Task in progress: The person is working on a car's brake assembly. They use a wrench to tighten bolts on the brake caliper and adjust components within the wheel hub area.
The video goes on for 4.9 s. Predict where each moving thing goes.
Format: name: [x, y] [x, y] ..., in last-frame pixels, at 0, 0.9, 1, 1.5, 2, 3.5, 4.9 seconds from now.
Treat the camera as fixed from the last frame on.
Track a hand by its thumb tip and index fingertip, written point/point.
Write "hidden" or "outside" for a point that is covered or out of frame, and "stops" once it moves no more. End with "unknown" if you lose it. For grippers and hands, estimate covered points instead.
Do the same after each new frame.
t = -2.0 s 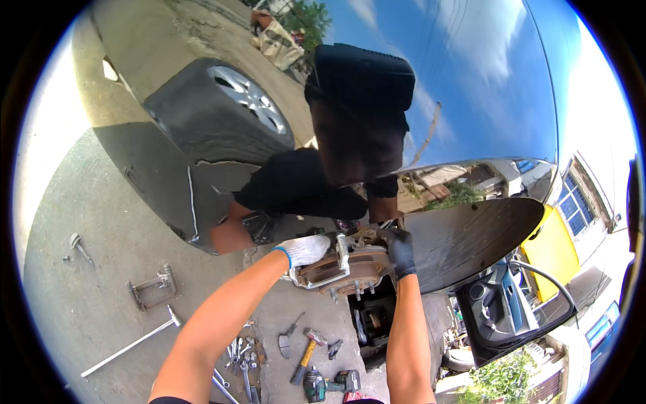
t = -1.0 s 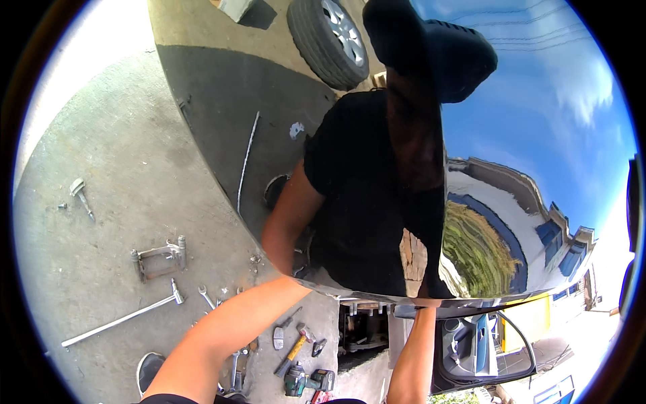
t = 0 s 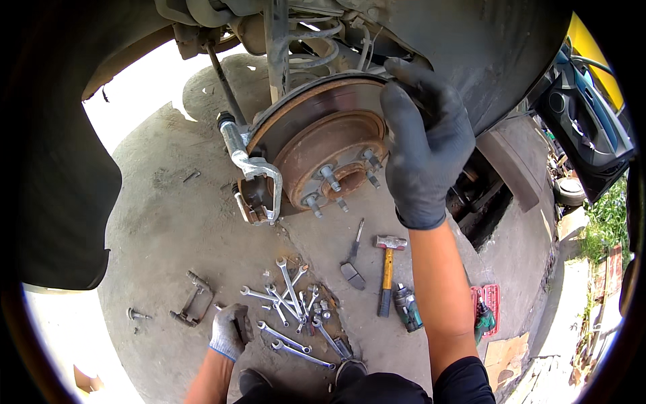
dark brake pad with metal clip: [243, 327] [272, 349] [275, 352] [278, 362] [265, 347] [239, 307] [212, 290]
metal pliers: [421, 244] [421, 244] [421, 244] [421, 244] [421, 244] [281, 310] [291, 319]
left hand: [240, 306]/[240, 314] [271, 319]/[289, 341] [273, 325]/[288, 346] [280, 337]/[284, 354] [262, 329]/[273, 334] [251, 325]/[244, 298] [220, 308]/[230, 275]
right hand: [387, 98]/[383, 80] [282, 340]/[284, 319] [284, 341]/[284, 323] [293, 354]/[297, 341] [371, 265]/[391, 255] [314, 334]/[298, 310] [308, 346]/[294, 331]

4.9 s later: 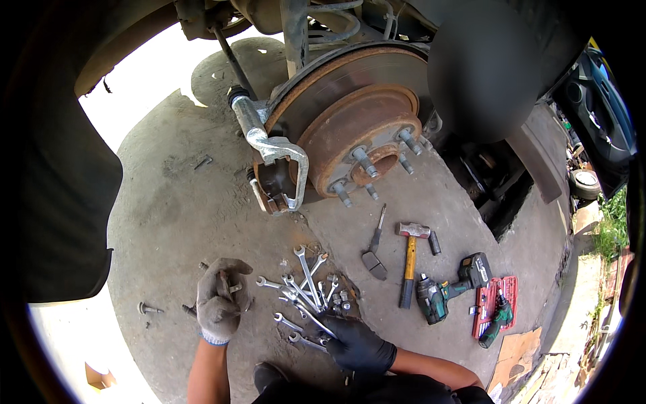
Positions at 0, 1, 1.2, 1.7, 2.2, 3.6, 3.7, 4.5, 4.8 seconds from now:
dark brake pad with metal clip: [225, 288] [252, 293] [255, 291] [263, 294] [251, 276] [268, 248] [259, 240] [271, 140] [279, 137]
metal pliers: [311, 316] [290, 315] [289, 310] [315, 275] [393, 260] [398, 271] stops
left hand: [234, 307]/[244, 271] [259, 311]/[254, 282] [261, 305]/[257, 289] [260, 311]/[270, 313] [256, 295]/[248, 278] [251, 267]/[253, 254] [246, 258]/[249, 246] [255, 141]/[255, 133] [273, 148]/[269, 134]
right hand: [328, 342]/[313, 327] [304, 349]/[305, 331] [294, 332]/[297, 317] [338, 286]/[334, 271] [400, 247]/[412, 231] [287, 265]/[288, 251] [283, 261]/[284, 249] [376, 44]/[372, 44] [380, 45]/[375, 45]

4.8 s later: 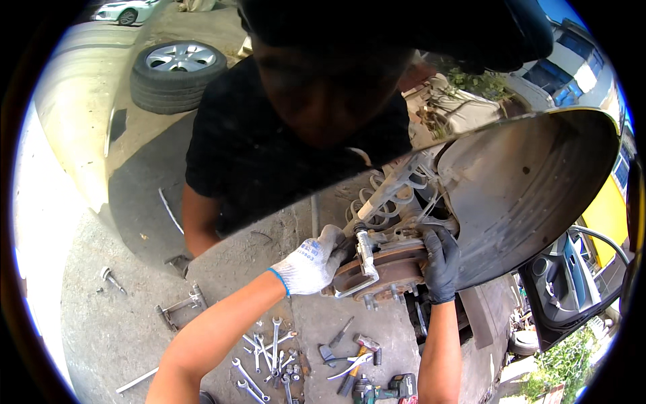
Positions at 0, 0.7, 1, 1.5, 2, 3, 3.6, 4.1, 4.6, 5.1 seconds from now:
rusty-backed brake pad: [327, 356] [327, 356] [327, 356] [327, 356] [327, 356] [327, 356] [324, 356] [281, 313] [317, 275] [331, 274]
left hand: [337, 253]/[337, 241] [343, 254]/[351, 246] [350, 256]/[355, 253] [350, 256]/[353, 253] [358, 275]/[347, 253] [302, 271]/[300, 246] [310, 357]/[318, 348] [275, 318]/[283, 309] [313, 280]/[307, 267] [324, 282]/[322, 270]
right hand: [428, 235]/[424, 229] [426, 232]/[421, 229] [428, 234]/[422, 231] [428, 227]/[422, 230] [423, 227]/[419, 234] stops

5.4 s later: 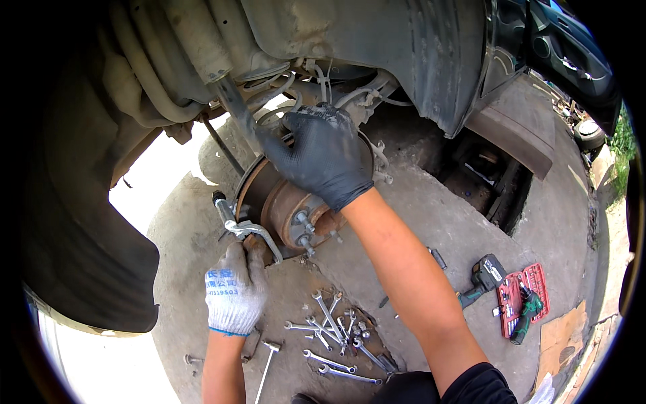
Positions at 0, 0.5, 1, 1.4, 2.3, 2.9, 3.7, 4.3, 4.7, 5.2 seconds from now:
silver brake caliper: hidden hidden hidden hidden hidden hidden [270, 228] [241, 220] [227, 221] [224, 220]
left hand: [260, 253]/[249, 258] [255, 248]/[243, 254] [258, 241]/[247, 227] [270, 248]/[256, 228] [273, 247]/[256, 230] [273, 239]/[283, 231] [279, 255]/[269, 250] [232, 225]/[221, 220] [199, 193]/[201, 204] [200, 230]/[217, 231]
right hand: [263, 134]/[291, 140] [265, 132]/[291, 145] [264, 135]/[286, 135] [274, 134]/[299, 140] [345, 145]/[357, 126] [306, 235]/[314, 166] [309, 233]/[320, 165] [282, 326]/[278, 301] [226, 255]/[230, 248] [175, 271]/[178, 254]

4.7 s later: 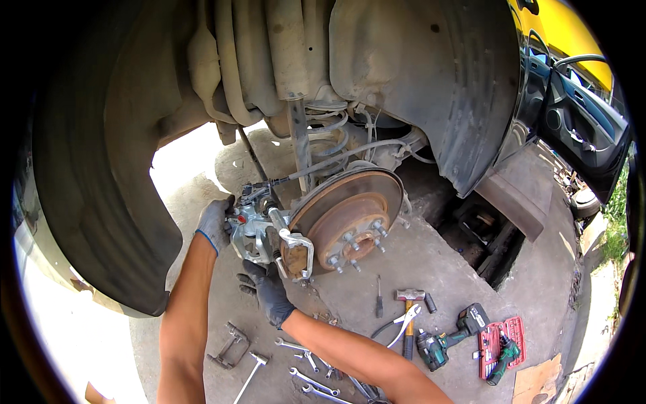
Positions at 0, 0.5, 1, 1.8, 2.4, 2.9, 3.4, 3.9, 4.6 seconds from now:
silver brake caliper: [252, 229] [254, 228] [263, 252] [280, 253] [286, 253] [303, 245] hidden hidden hidden
left hand: [231, 196]/[231, 207] [227, 231]/[244, 237] [242, 228]/[262, 224] [257, 224]/[282, 222] [258, 223]/[279, 222] [282, 225]/[297, 223] [304, 239]/[317, 238] [297, 219]/[309, 218] [296, 218]/[308, 217]
right hand: [246, 261]/[248, 255] [204, 263]/[212, 247] [235, 303]/[246, 306] [282, 295]/[291, 296] [270, 190]/[281, 179] [296, 205]/[297, 194] [350, 205]/[351, 187] [371, 202]/[369, 180] [377, 209]/[375, 182]

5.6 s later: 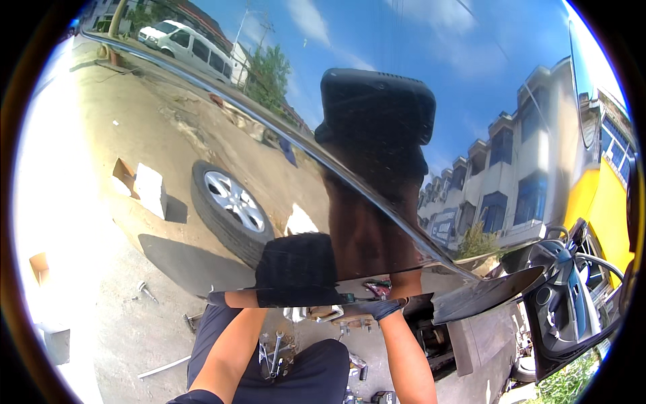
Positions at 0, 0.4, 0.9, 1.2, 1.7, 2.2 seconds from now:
silver brake caliper: [298, 313] [308, 299] [321, 297] stops
left hand: [301, 274]/[303, 274] [310, 312]/[309, 292] [320, 313]/[320, 298] [317, 312]/[317, 297] [317, 310]/[321, 296] [314, 312]/[312, 297]
right hand: [342, 292]/[344, 278] [332, 273]/[342, 270] stops

